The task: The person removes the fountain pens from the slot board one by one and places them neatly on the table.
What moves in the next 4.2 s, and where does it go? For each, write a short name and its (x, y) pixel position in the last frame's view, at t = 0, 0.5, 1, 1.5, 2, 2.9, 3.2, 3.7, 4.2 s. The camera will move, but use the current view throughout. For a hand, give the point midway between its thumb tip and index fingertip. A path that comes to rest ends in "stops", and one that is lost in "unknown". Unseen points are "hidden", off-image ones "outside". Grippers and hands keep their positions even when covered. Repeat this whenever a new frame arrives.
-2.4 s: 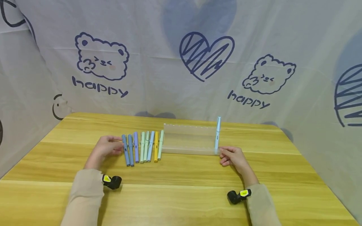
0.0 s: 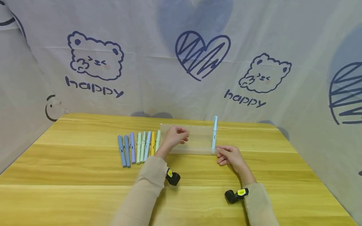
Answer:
light blue fountain pen: (214, 135) (214, 135) (214, 135) (214, 135) (215, 134) (212, 130) (212, 130) (208, 131) (203, 133)
left hand: (188, 132) (202, 134) (210, 137) (215, 139) (217, 138) (214, 133) (214, 133) (210, 132) (205, 132)

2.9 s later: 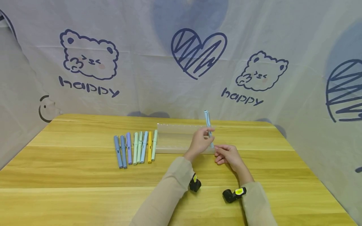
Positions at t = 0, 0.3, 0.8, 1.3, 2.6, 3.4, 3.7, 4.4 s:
light blue fountain pen: (209, 129) (209, 129) (205, 130) (200, 132) (180, 133) (164, 135) (158, 134) (136, 131)
left hand: (212, 132) (211, 132) (207, 131) (202, 132) (182, 134) (168, 134) (163, 134) (143, 129)

